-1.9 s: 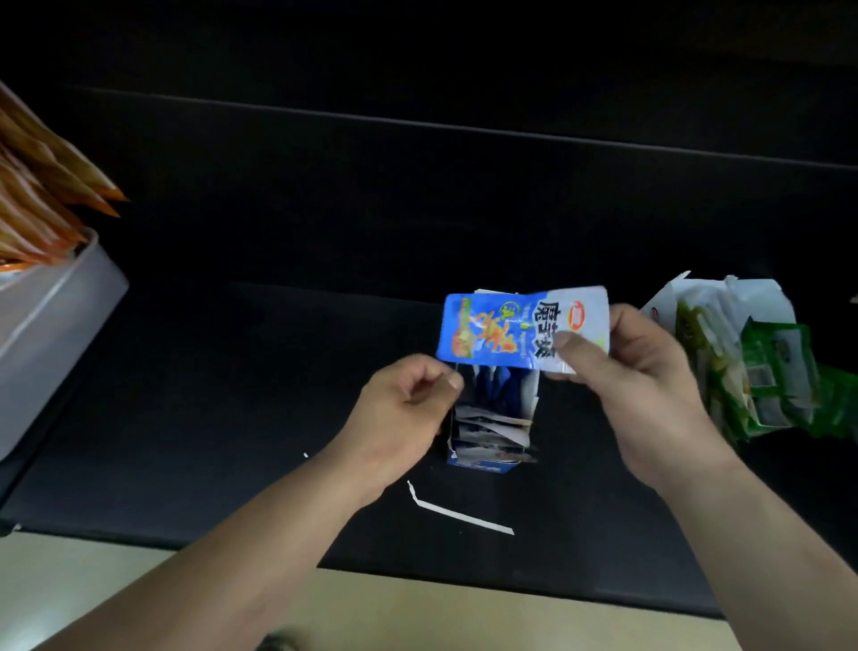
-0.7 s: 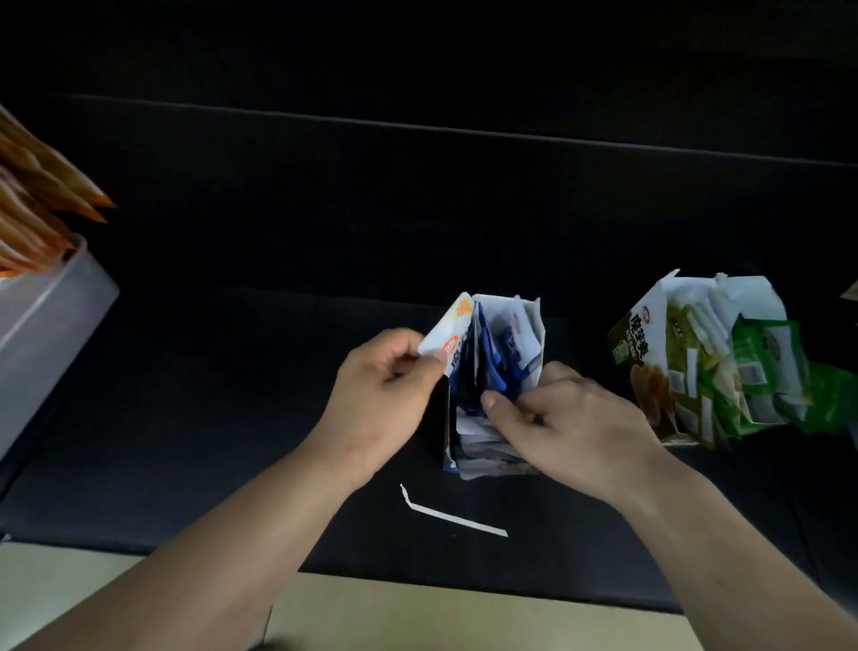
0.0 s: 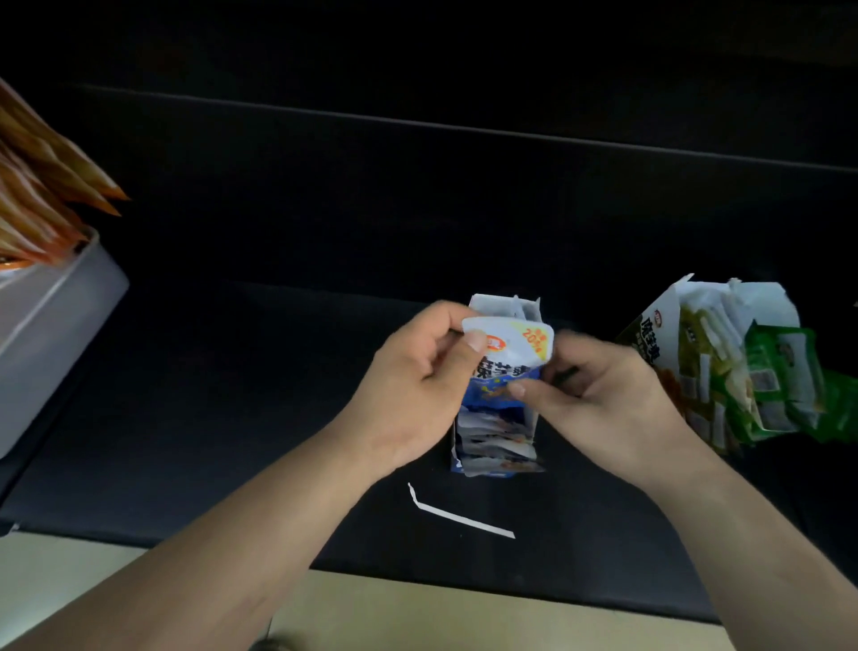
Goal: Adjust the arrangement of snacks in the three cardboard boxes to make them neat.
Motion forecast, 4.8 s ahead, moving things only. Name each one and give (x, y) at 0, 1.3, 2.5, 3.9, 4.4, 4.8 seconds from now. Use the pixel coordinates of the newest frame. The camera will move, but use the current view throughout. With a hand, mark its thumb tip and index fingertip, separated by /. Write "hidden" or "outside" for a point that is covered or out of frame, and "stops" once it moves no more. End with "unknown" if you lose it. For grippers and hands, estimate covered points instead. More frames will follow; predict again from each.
blue snack packet: hidden (459, 298) (488, 346) (479, 389) hidden hidden
blue snack packet: hidden hidden hidden hidden (474, 333) (459, 317)
left hand: (477, 336)/(491, 333) (431, 322)/(437, 324) (424, 331)/(441, 332) (455, 395)/(473, 401) (499, 338)/(477, 371) (458, 328)/(459, 342)
right hand: (514, 387)/(512, 373) (497, 383)/(513, 322) (541, 357)/(555, 353) (489, 383)/(505, 412) (544, 375)/(523, 347) (539, 371)/(531, 322)

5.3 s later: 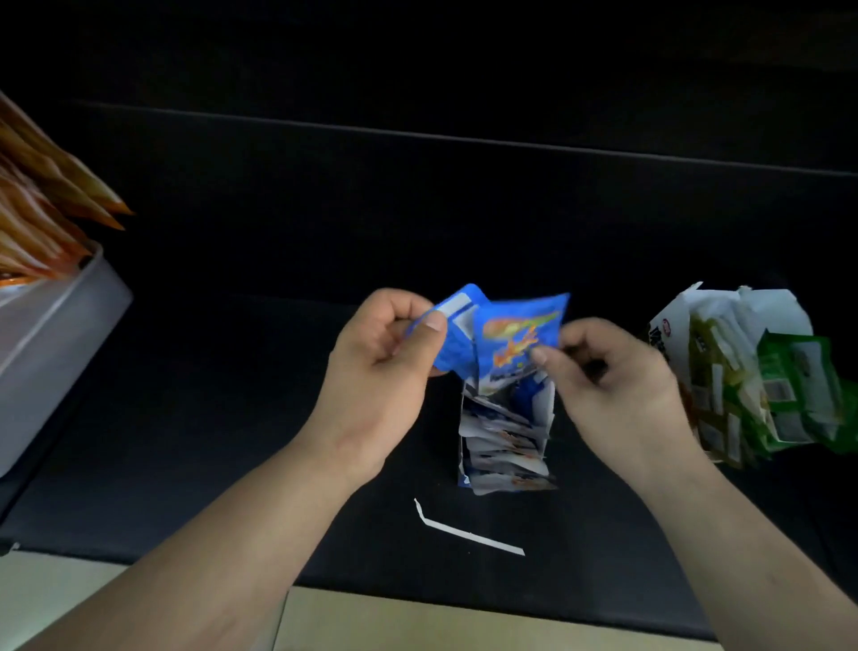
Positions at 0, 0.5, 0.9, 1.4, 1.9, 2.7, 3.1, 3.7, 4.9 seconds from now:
blue snack packet: (453, 329) (441, 380) (447, 397) (476, 408) (423, 376) (428, 320) (490, 334) (499, 401) hidden
blue snack packet: (516, 342) (523, 356) (487, 392) (507, 373) (551, 315) (488, 391) hidden hidden hidden
blue snack packet: hidden hidden hidden hidden (518, 351) (518, 351) (518, 351) (518, 351) (516, 330)
left hand: (435, 317)/(439, 326) (432, 404)/(454, 339) (459, 394)/(463, 378) (487, 405)/(464, 362) (408, 336)/(411, 339) (419, 320)/(417, 303) (470, 341)/(478, 321) (482, 400)/(512, 380) (478, 376)/(475, 353)
right hand: (538, 350)/(541, 352) (550, 349)/(547, 327) (509, 417)/(484, 398) (515, 414)/(492, 354) (555, 324)/(556, 314) (487, 384)/(481, 377) (499, 390)/(480, 375) (572, 386)/(546, 354) (561, 310)/(570, 310)

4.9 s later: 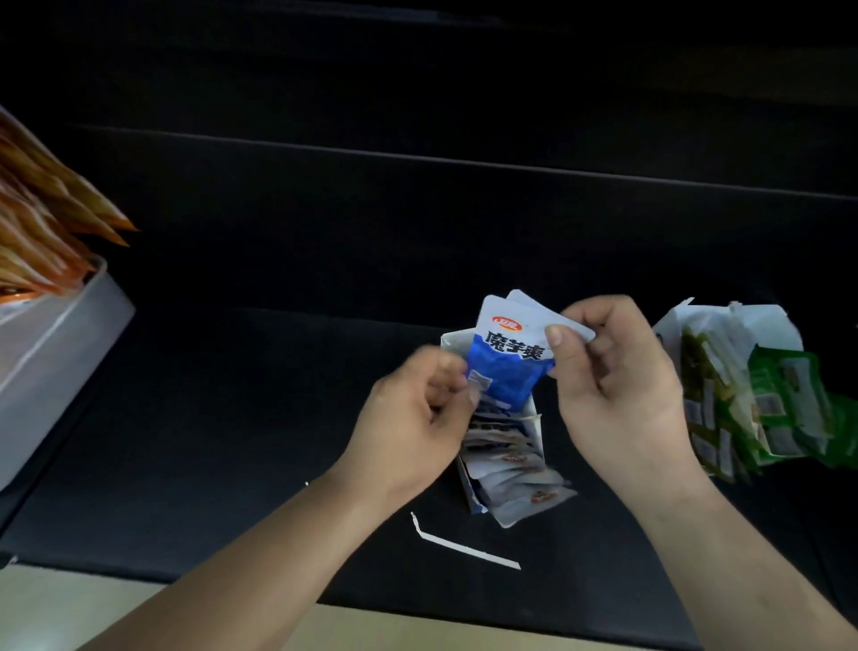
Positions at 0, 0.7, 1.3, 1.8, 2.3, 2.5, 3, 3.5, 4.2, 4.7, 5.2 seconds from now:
blue and white cardboard snack box: (499, 432) (499, 432) (499, 432) (499, 432) (470, 431) (467, 433) (438, 427) (447, 419) (470, 426) (474, 433) (474, 433)
blue snack packet: (507, 353) (471, 357) (489, 409) hidden hidden hidden hidden hidden hidden hidden hidden
blue snack packet: (547, 317) (539, 349) (532, 350) (487, 390) (478, 392) (475, 401) (467, 402) (471, 399) (477, 400) (473, 355) (481, 382)
blue snack packet: hidden hidden hidden hidden hidden hidden (495, 407) (505, 418) (577, 418) (557, 502) (557, 502)
left hand: (474, 392)/(470, 370) (461, 373)/(474, 345) (477, 420)/(496, 384) (477, 399)/(482, 338) (454, 396)/(461, 395) (474, 423)/(478, 406) (482, 456)/(480, 399) (479, 509)/(479, 398) (461, 403)/(465, 408) (447, 333)/(446, 332) (447, 367)/(459, 335)
right hand: (553, 329)/(561, 329) (560, 336)/(572, 346) (565, 333)/(566, 336) (515, 392)/(505, 397) (504, 400)/(488, 384) (504, 397)/(487, 398) (501, 382)/(507, 367) (522, 366)/(518, 364) (600, 352)/(599, 349) (492, 414)/(498, 358) (495, 387)/(488, 368)

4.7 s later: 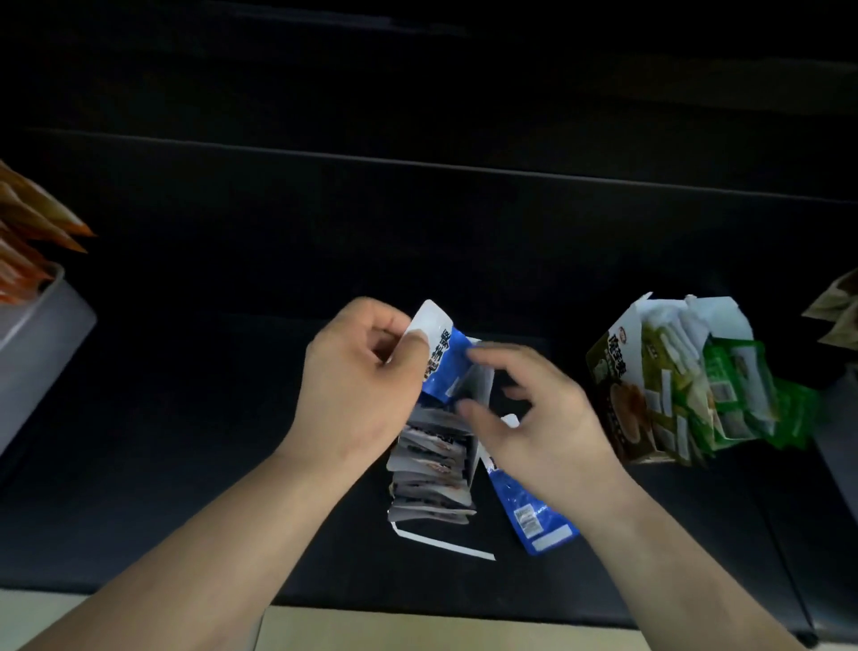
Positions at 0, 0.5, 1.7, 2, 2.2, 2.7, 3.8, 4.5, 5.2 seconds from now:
blue and white cardboard snack box: (442, 432) (442, 432) (442, 432) (442, 432) (442, 432) (442, 432) (445, 421) (446, 417) (462, 409)
blue snack packet: (440, 353) (450, 379) hidden hidden hidden hidden hidden hidden hidden
blue snack packet: (527, 497) (527, 497) (509, 354) (466, 349) (473, 317) (444, 381) hidden hidden hidden
left hand: (414, 332)/(412, 331) (415, 366)/(425, 334) (519, 435)/(523, 403) (440, 383)/(467, 386) (404, 369)/(422, 345) (405, 545)/(401, 366) (413, 429)/(406, 366) (420, 413)/(426, 353) (431, 445)/(430, 380)
right hand: (460, 411)/(465, 355) (464, 383)/(455, 365) (483, 344)/(512, 371) (487, 338)/(517, 302) (490, 318)/(499, 315) (487, 411)/(465, 380) (460, 427)/(483, 357) (457, 405)/(467, 346) (484, 428)/(500, 371)

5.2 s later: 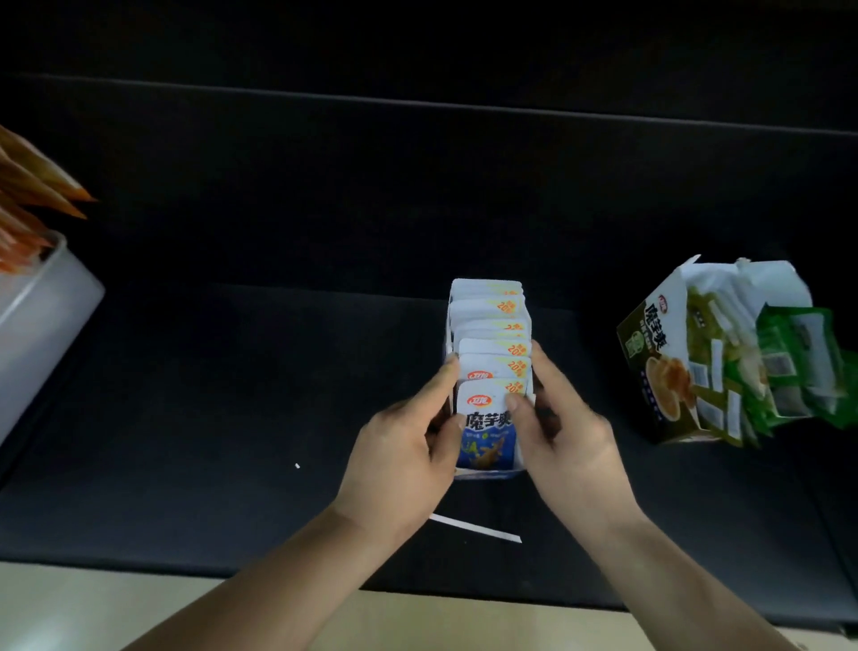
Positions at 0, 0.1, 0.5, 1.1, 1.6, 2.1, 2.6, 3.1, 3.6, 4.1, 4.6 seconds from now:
blue and white cardboard snack box: (489, 383) (500, 365) (504, 323) (508, 311) stops
olive-yellow cardboard snack box: (681, 353) (681, 353) (681, 353) (736, 338) (737, 354) (639, 435) (596, 427) (604, 427) (603, 424) (607, 428) (613, 426)
left hand: (455, 421)/(454, 351) (469, 400)/(466, 331) (477, 346)/(471, 283) (673, 457)/(676, 422) (758, 440)/(745, 429) (635, 508)/(605, 476) (581, 425)/(553, 390) (555, 397)/(562, 393) (583, 435)/(567, 379) (583, 426)/(568, 382) (575, 399)/(560, 416)
right hand: (513, 403)/(531, 342) (530, 384)/(556, 327) (522, 372)/(546, 308) (743, 397)/(734, 391) (787, 446)/(801, 425) (635, 466)/(706, 376) (609, 434)/(614, 396) (575, 444)/(653, 340) (585, 396)/(621, 347) (579, 444)/(627, 341) (566, 420)/(629, 343)

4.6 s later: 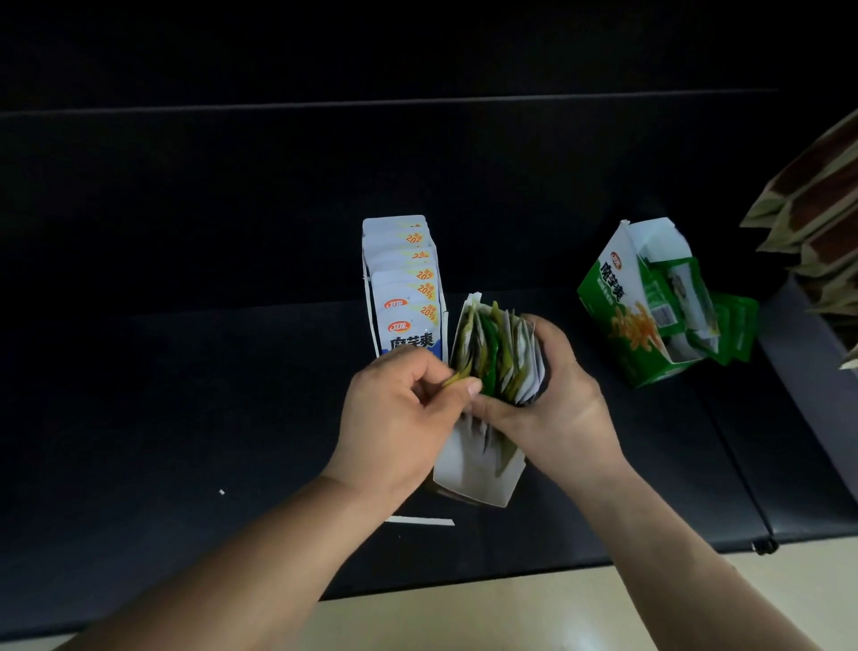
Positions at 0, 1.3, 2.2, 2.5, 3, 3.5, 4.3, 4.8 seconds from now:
olive-yellow cardboard snack box: (487, 403) (462, 419) stops
yellow snack packet: (460, 376) (490, 413) (471, 456) (463, 480) (458, 524) stops
yellow snack packet: hidden hidden (441, 365) (445, 372) (423, 425) (486, 371) (632, 349) (459, 472)
yellow snack packet: hidden hidden hidden hidden hidden hidden (444, 395) (405, 353)
left hand: (470, 381)/(453, 400) (457, 459)/(453, 468) (431, 379)/(423, 394) (455, 379)/(433, 398) (394, 361)/(390, 347) (416, 417)/(425, 386) (420, 366)/(425, 361) (376, 344)/(376, 342)
right hand: (463, 402)/(517, 318) (517, 372)/(518, 366) (507, 412)/(500, 450) (489, 453)/(472, 437) (490, 448)/(466, 397) (526, 381)/(530, 374) (695, 315)/(703, 302) (466, 480)/(462, 465)

